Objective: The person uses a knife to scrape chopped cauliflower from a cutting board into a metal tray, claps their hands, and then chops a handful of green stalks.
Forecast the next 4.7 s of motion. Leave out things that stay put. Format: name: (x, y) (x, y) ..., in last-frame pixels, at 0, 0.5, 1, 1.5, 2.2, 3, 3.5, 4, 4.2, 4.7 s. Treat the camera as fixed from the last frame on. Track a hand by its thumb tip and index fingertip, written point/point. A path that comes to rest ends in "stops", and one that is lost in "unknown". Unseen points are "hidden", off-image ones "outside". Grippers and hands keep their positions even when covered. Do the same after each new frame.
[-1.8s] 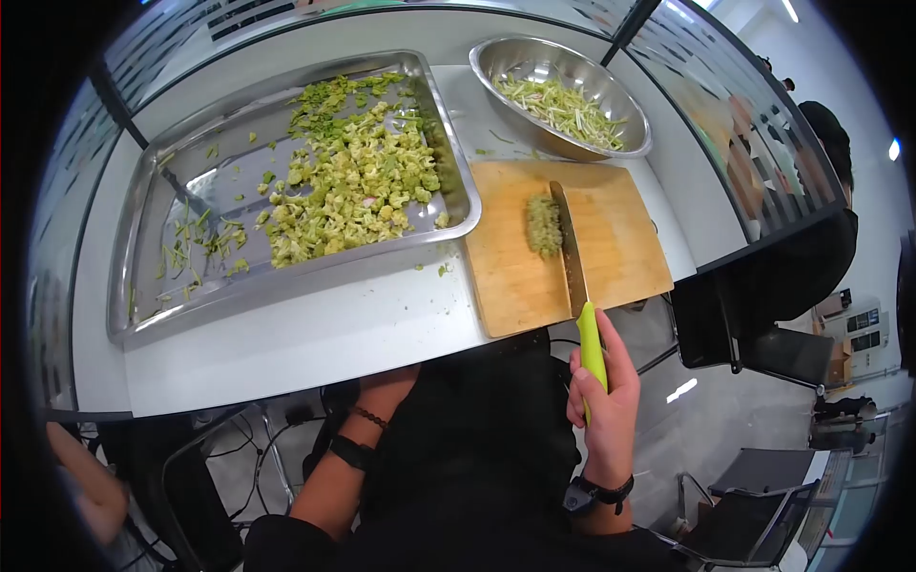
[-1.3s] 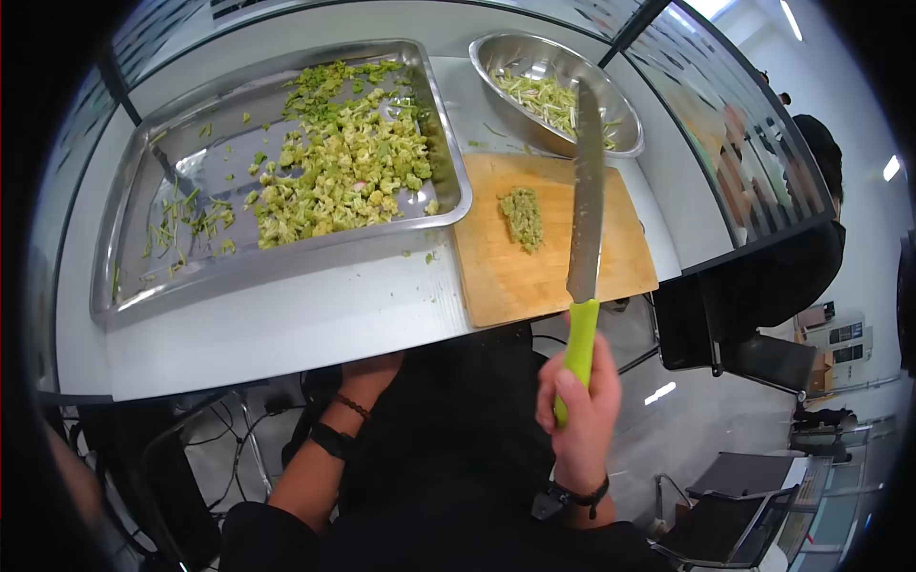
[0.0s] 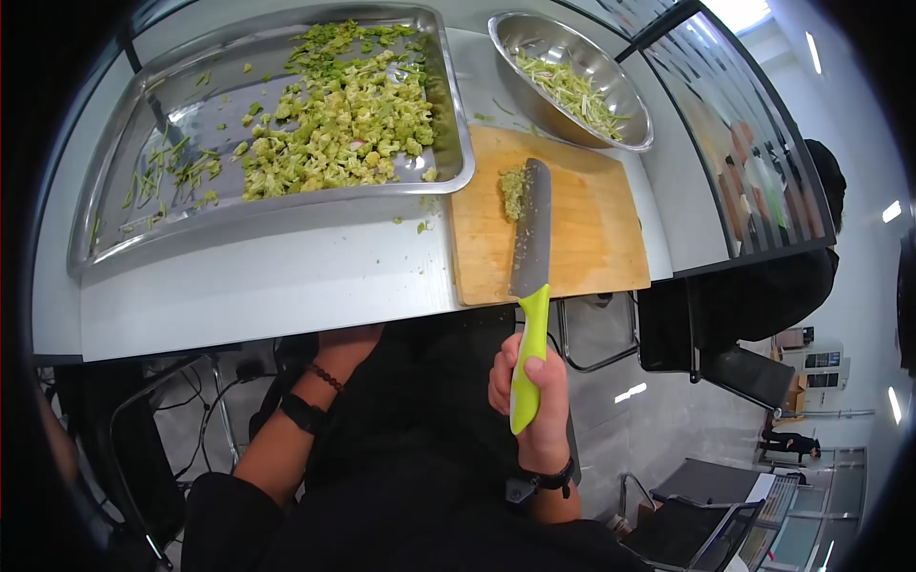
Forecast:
kitchen knife with green handle: (532, 289) (538, 276) (530, 281) (521, 285) (532, 285) (530, 282) (547, 280) (544, 274) (545, 273) (553, 277)
right hand: (535, 362)/(510, 362) (511, 362)/(500, 353) (517, 355)/(505, 351) (517, 359)/(506, 354) (525, 358)/(513, 353) (523, 357)/(512, 350) (544, 349)/(528, 340) (539, 347)/(526, 337) (537, 347)/(524, 337) (547, 346)/(533, 337)

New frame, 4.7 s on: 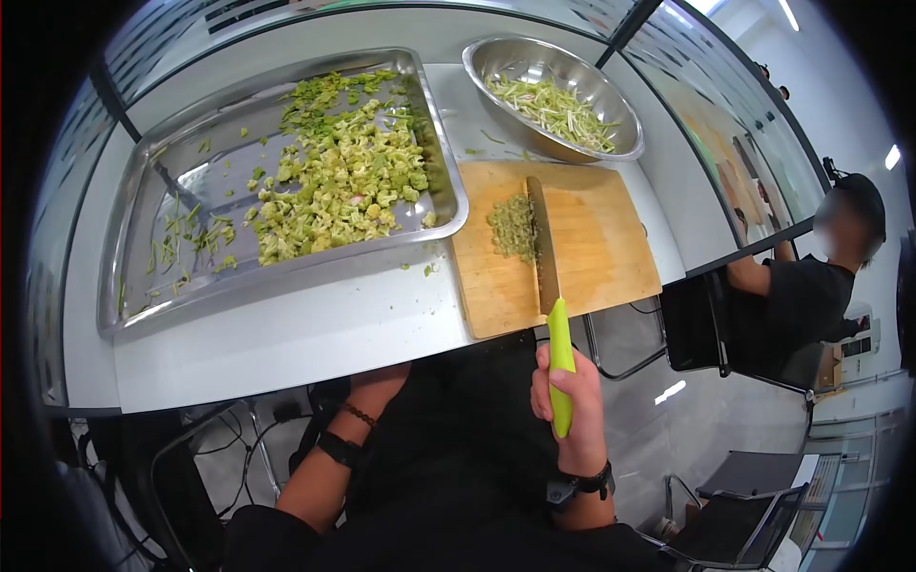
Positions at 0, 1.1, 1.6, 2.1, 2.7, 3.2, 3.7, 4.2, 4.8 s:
kitchen knife with green handle: (554, 303) (561, 306) (562, 308) (553, 304) (549, 303) (534, 309) (519, 321) (510, 319) (521, 310)
right hand: (554, 370)/(542, 362) (561, 373)/(549, 365) (560, 375)/(546, 366) (549, 373)/(535, 368) (545, 380)/(531, 377) (534, 385)/(526, 380) (510, 408)/(507, 395) (506, 402)/(498, 371) (526, 363)/(508, 346)

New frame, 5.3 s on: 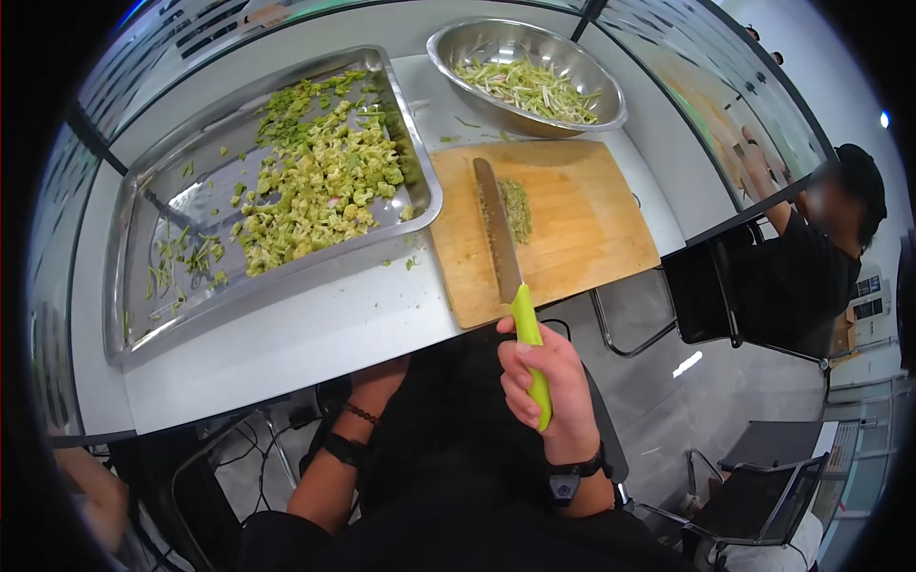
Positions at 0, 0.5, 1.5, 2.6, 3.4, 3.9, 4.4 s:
kitchen knife with green handle: (517, 290) (509, 290) (614, 284) (551, 280) (565, 289) (539, 289) (520, 282)
right hand: (520, 343)/(502, 327) (507, 339)/(498, 328) (597, 334)/(589, 322) (540, 324)/(534, 309) (568, 330)/(580, 286) (543, 335)/(552, 286) (518, 321)/(533, 277)

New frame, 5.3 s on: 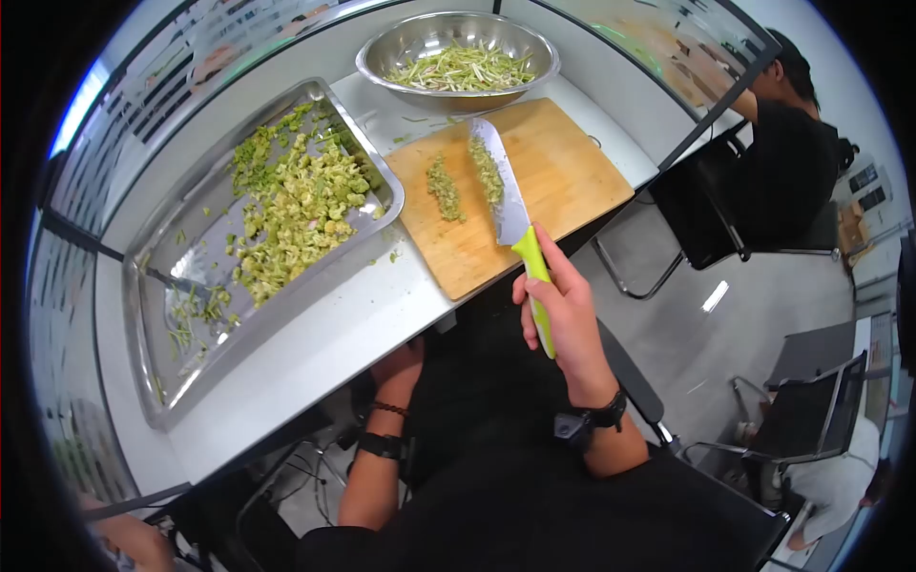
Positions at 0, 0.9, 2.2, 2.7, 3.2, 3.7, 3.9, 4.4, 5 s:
kitchen knife with green handle: (520, 237) (453, 257) (489, 238) (510, 234) (536, 227) (517, 227) (511, 223) (496, 217) (454, 248)
pile of minced green vegetable: (484, 173) (443, 187) (476, 176) (491, 176) (473, 181) (473, 181) (466, 181) (454, 180) (450, 187)
right hand: (526, 284)/(532, 229) (485, 312)/(475, 251) (505, 287)/(507, 238) (525, 282)/(528, 236) (539, 278)/(548, 228) (517, 280)/(530, 227) (516, 272)/(527, 222) (506, 271)/(513, 223) (476, 303)/(473, 249)

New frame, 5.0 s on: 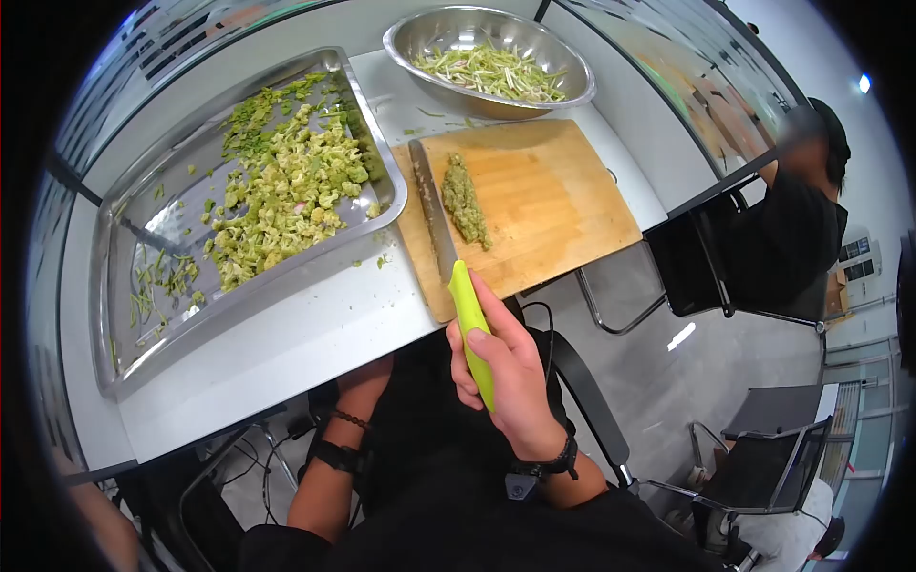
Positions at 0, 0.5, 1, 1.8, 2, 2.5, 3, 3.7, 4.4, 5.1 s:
kitchen knife with green handle: (455, 269) (499, 262) (542, 256) (501, 253) (497, 250) (493, 249) (570, 244) (549, 223) (536, 151) (546, 185)

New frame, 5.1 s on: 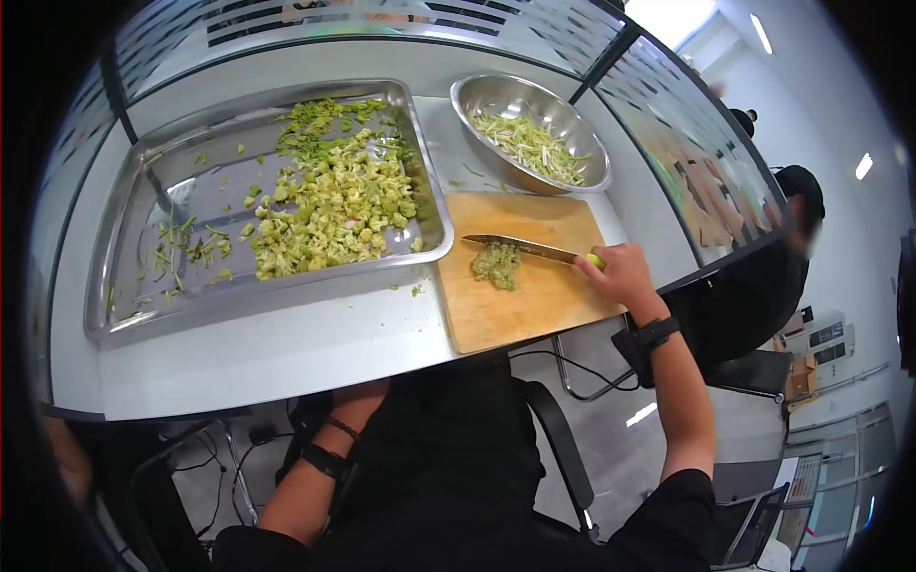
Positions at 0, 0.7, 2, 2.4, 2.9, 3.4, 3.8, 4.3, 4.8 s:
kitchen knife with green handle: (558, 255) (600, 280) (542, 330) (572, 319) (634, 165) (600, 252) (560, 260) (568, 250) (568, 250)
pile of minced green vegetable: (497, 263) (495, 270) (495, 244) (523, 250) (611, 117) hidden hidden hidden hidden
left hand: (392, 365)/(381, 347) (390, 370)/(383, 350) (534, 242)/(512, 217) (488, 201)/(490, 178) (487, 209)/(490, 188) (435, 197)/(468, 185) (435, 200)/(469, 187) (454, 209)/(487, 194) (522, 216)/(549, 204)
right hand: (577, 261)/(598, 266) (611, 299)/(610, 307) (547, 359)/(536, 322) (584, 348)/(570, 313) (638, 205)/(639, 169) (621, 284)/(610, 250) (574, 312)/(572, 280) (550, 309)/(567, 240) (603, 281)/(603, 228)

